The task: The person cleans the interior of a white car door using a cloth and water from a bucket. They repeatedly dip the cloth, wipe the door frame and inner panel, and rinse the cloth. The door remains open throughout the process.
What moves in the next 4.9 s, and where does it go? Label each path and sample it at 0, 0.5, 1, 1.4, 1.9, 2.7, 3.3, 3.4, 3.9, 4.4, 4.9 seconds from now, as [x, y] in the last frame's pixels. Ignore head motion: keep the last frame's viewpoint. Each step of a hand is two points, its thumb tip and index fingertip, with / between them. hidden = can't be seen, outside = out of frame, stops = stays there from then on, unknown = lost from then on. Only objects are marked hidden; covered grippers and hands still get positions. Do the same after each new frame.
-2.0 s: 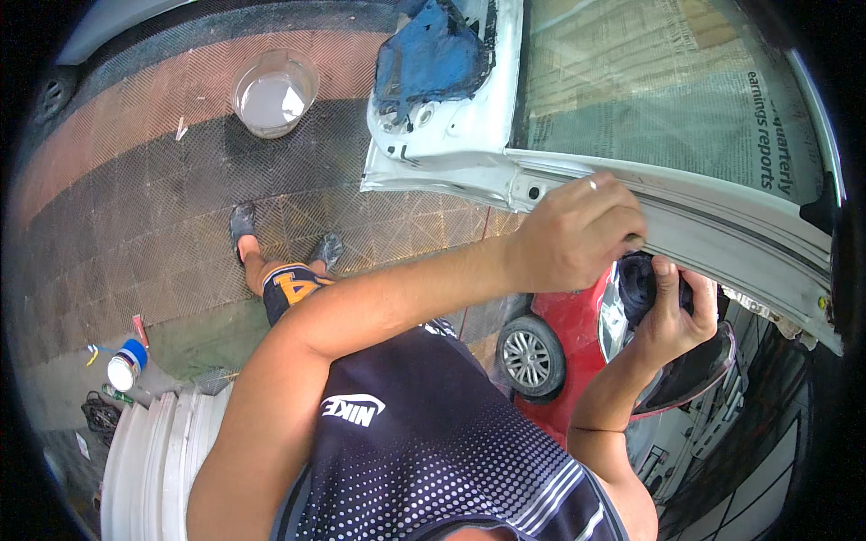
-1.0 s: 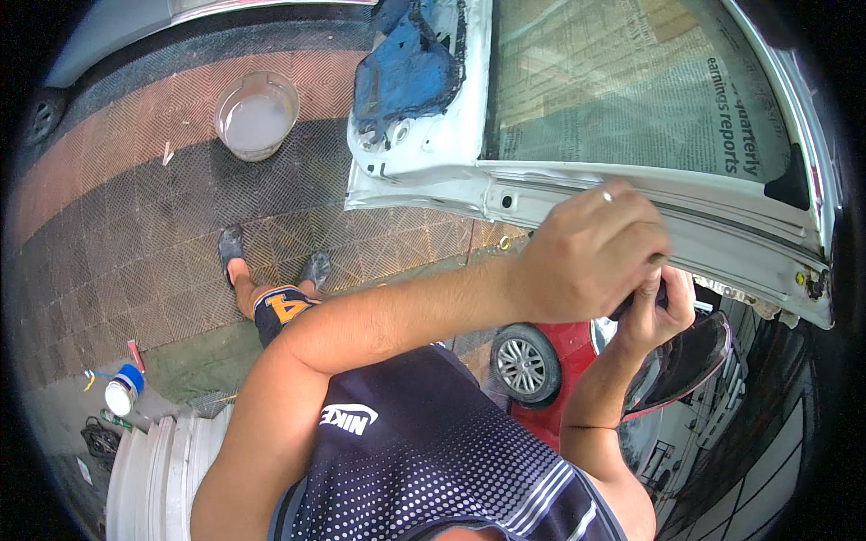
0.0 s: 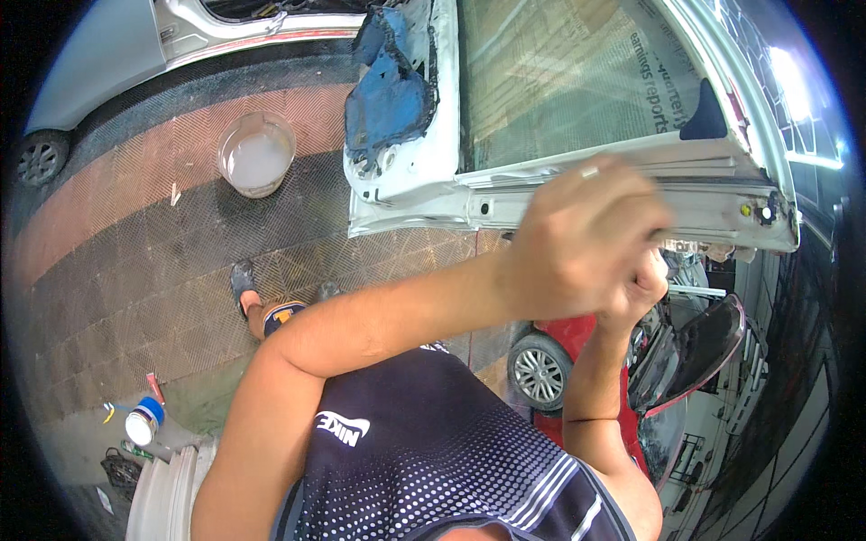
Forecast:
dark blue cloth: [562, 298] [541, 301] [598, 227] [513, 242] [552, 207] [570, 219] [339, 298] [330, 269] [327, 174] [271, 179] [174, 225]
small dark piece of sandpaper: [659, 235] hidden hidden hidden hidden hidden [126, 277] [128, 251] [190, 89] [212, 42] [222, 29]
left hand: [649, 238]/[651, 218] [385, 231]/[384, 225] [161, 297]/[159, 294] [125, 330]/[123, 327] [129, 280]/[127, 276] [125, 286]/[123, 284] [129, 276]/[124, 268] [130, 253]/[126, 243] [192, 91]/[195, 83] [213, 43]/[217, 39] [220, 29]/[223, 27]
right hand: [599, 241]/[603, 241] [602, 270]/[588, 258] [565, 215]/[567, 187] [494, 223]/[506, 197] [528, 181]/[557, 141] [535, 194]/[549, 142] [349, 272]/[339, 283] [333, 241]/[326, 257] [357, 173]/[351, 173] [293, 187]/[294, 193] [188, 236]/[184, 238]

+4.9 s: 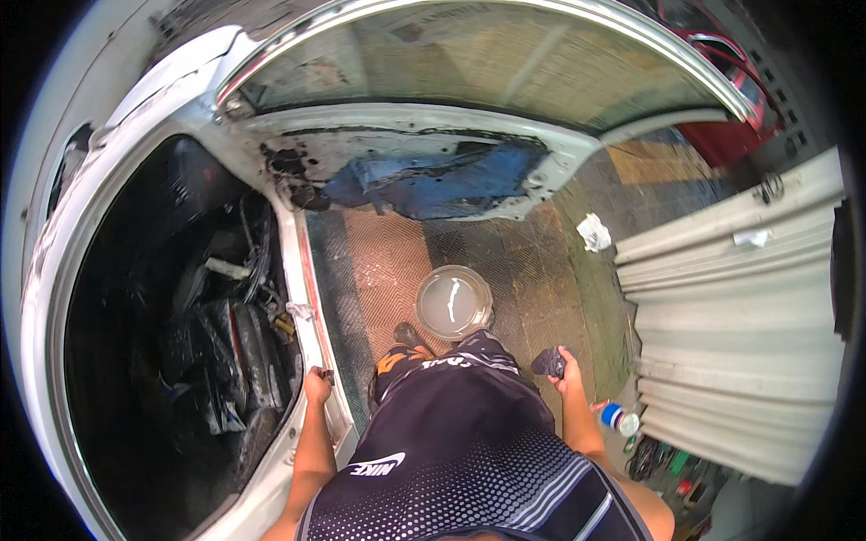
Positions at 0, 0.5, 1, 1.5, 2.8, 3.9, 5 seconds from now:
dark blue cloth: [548, 362] [550, 386] [530, 440] [543, 380] [497, 293] [525, 289] [517, 319]
small dark piece of sandpaper: [326, 375] [341, 356] [356, 336] [343, 367] [393, 389] [452, 226] [426, 276]
left hand: [328, 376]/[323, 374] [345, 358]/[345, 355] [356, 344]/[347, 335] [346, 369]/[337, 362] [395, 389]/[389, 389] [450, 225]/[450, 219] [425, 281]/[425, 275]
right hand: [560, 346]/[556, 351] [565, 373]/[560, 377] [535, 426]/[529, 429] [534, 369]/[545, 369] [503, 303]/[493, 294] [536, 277]/[531, 278] [512, 312]/[517, 302]

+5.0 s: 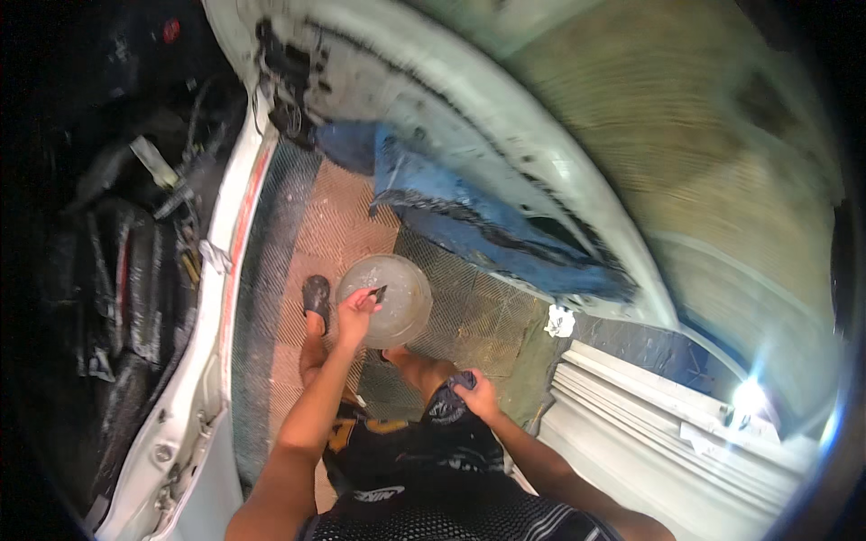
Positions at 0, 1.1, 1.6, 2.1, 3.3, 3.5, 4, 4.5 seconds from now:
dark blue cloth: [453, 394] [553, 415] [540, 386] [520, 402] [542, 407] [547, 411] stops
small dark piece of sandpaper: [377, 292] [498, 107] outside outside [590, 205] [493, 102] [472, 83] outside
left hand: [373, 298]/[376, 289] [533, 156]/[509, 114] [350, 18]/outside [342, 24]/outside [574, 247]/[597, 221] [507, 152]/[516, 112] [472, 131]/[475, 91] outside
right hand: [453, 386]/[463, 374] [547, 416]/[557, 411] [533, 390]/[545, 380] [514, 404]/[524, 399] [545, 400]/[551, 395] [551, 405]/[554, 400] [545, 415]/[555, 408] [549, 414]/[556, 411]

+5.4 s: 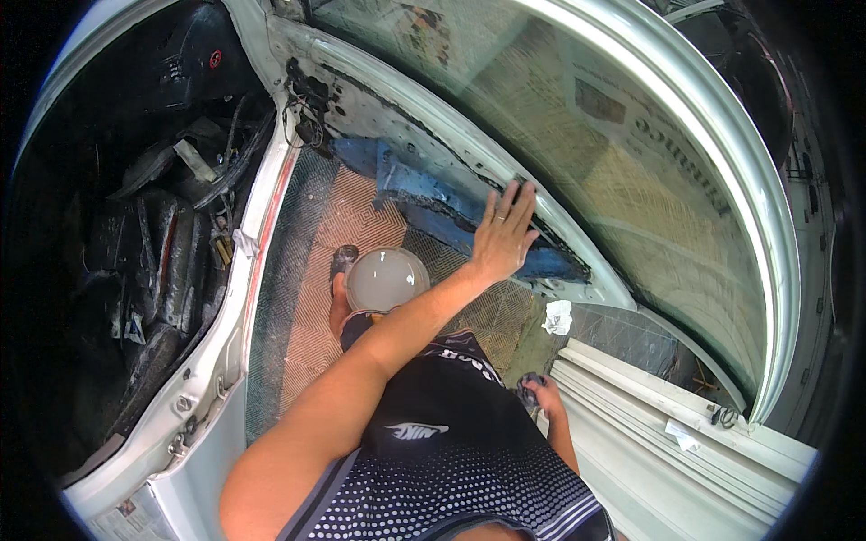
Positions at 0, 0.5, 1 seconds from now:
dark blue cloth: [529, 390] [545, 393] [547, 423]
small dark piece of sandpaper: [521, 183] [527, 184] [488, 161]
left hand: [520, 219]/[513, 178] [532, 242]/[541, 207] [508, 182]/[484, 151]
right hand: [525, 380]/[534, 377] [545, 385]/[551, 382] [539, 422]/[544, 420]

